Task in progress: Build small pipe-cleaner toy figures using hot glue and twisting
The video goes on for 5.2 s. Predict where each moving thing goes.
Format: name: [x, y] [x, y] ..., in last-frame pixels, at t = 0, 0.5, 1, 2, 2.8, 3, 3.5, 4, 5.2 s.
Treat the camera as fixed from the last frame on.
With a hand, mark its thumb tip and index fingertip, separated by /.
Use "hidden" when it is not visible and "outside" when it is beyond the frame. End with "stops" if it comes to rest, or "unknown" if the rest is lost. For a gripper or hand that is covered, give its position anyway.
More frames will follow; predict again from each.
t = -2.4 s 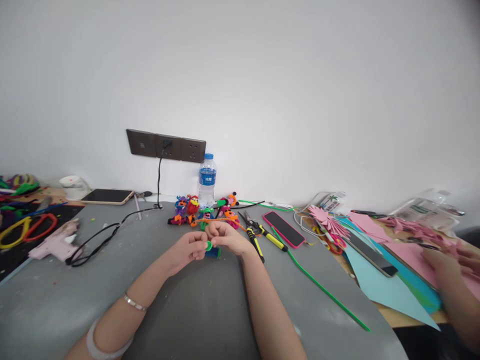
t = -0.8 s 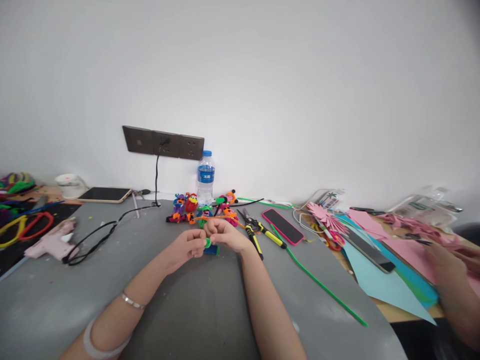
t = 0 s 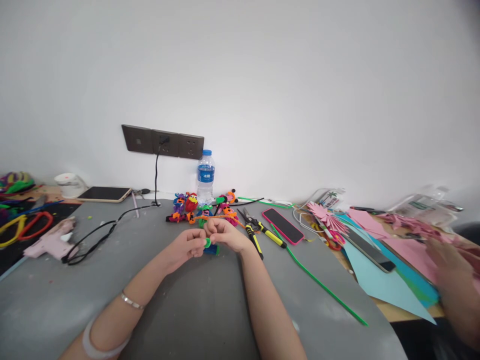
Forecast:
green pipe-cleaner coil: [208, 243] [207, 242] [207, 243] [208, 242] [208, 242] [208, 242] [208, 242] [209, 238] [199, 219]
left hand: [209, 242]/[197, 245] [209, 242]/[197, 245] [209, 242]/[197, 245] [209, 241]/[198, 244] [209, 240]/[197, 244] [209, 240]/[198, 244] [209, 240]/[198, 244] [209, 237]/[198, 244] [198, 221]/[193, 228]
right hand: [208, 241]/[217, 233] [208, 240]/[217, 233] [208, 241]/[217, 233] [209, 241]/[217, 233] [208, 240]/[216, 233] [208, 241]/[216, 233] [208, 240]/[216, 233] [211, 234]/[216, 232] [198, 225]/[200, 215]

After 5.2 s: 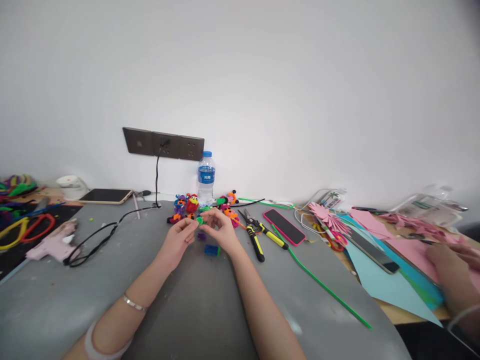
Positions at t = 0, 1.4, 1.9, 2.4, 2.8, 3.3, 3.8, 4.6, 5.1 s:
green pipe-cleaner coil: [199, 221] [200, 223] [199, 226] [200, 223] [200, 223] [200, 225] [201, 226] [197, 223] [201, 247]
left hand: [198, 222]/[193, 230] [200, 223]/[190, 234] [200, 226]/[187, 235] [200, 224]/[192, 233] [197, 221]/[194, 229] [198, 222]/[195, 231] [198, 223]/[196, 231] [196, 220]/[194, 227] [204, 244]/[197, 251]
right hand: [198, 227]/[201, 217] [198, 229]/[202, 222] [197, 231]/[199, 223] [199, 227]/[200, 221] [198, 228]/[200, 221] [198, 231]/[199, 223] [198, 232]/[200, 224] [207, 221]/[206, 211] [224, 208]/[222, 205]

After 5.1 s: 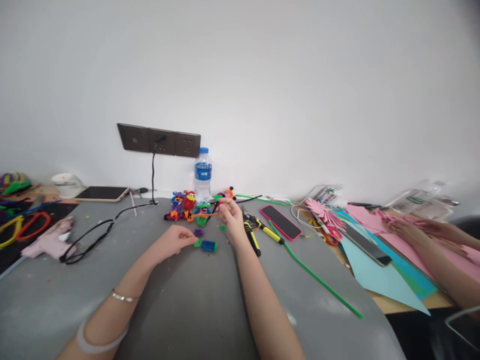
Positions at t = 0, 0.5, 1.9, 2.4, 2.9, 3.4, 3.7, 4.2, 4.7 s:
thin orange pipe cleaner: [210, 215] [207, 214] [208, 215] [201, 215] [200, 216] [199, 216] [207, 213] stops
purple pipe-cleaner coil: [199, 233] [199, 233] [199, 231] [195, 219] [196, 223] [196, 222] [187, 215] [180, 210] [193, 218]
left hand: [201, 240]/[195, 247] [198, 245]/[192, 247] [196, 233]/[197, 233] [195, 222]/[192, 218] [199, 227]/[196, 222] [198, 225]/[191, 225] [193, 219]/[181, 221] [183, 211]/[175, 217] [196, 222]/[195, 217]
right hand: [221, 204]/[219, 201] [218, 206]/[217, 207] [226, 201]/[224, 205] [208, 213]/[206, 211] [198, 222]/[200, 222] [204, 215]/[203, 215] [226, 201]/[224, 205] [220, 221]/[220, 223] [227, 231]/[219, 227]

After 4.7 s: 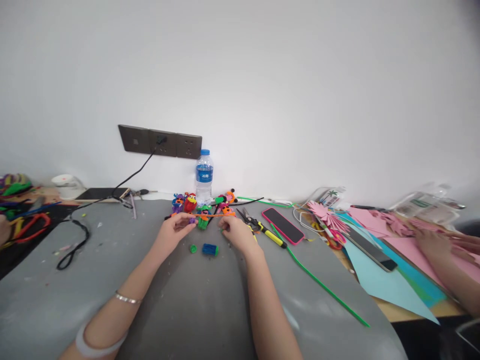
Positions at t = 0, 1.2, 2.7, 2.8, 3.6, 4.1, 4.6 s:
thin orange pipe cleaner: [205, 217] [197, 217] [197, 213] [196, 214] [195, 215] [197, 216] hidden
purple pipe-cleaner coil: [193, 221] [183, 228] stops
small green pipe-cleaner piece: [223, 230] [201, 223] stops
left hand: [197, 225]/[195, 220] [198, 225]/[198, 226] [198, 224]/[196, 228] [197, 224]/[196, 229] [199, 225]/[196, 232] [201, 227]/[196, 235] [199, 226]/[198, 230]
right hand: [228, 234]/[220, 230] [200, 226]/[205, 220] [198, 225]/[202, 226] [198, 225]/[202, 227] [199, 225]/[199, 218] [199, 224]/[202, 225] [200, 223]/[203, 226]

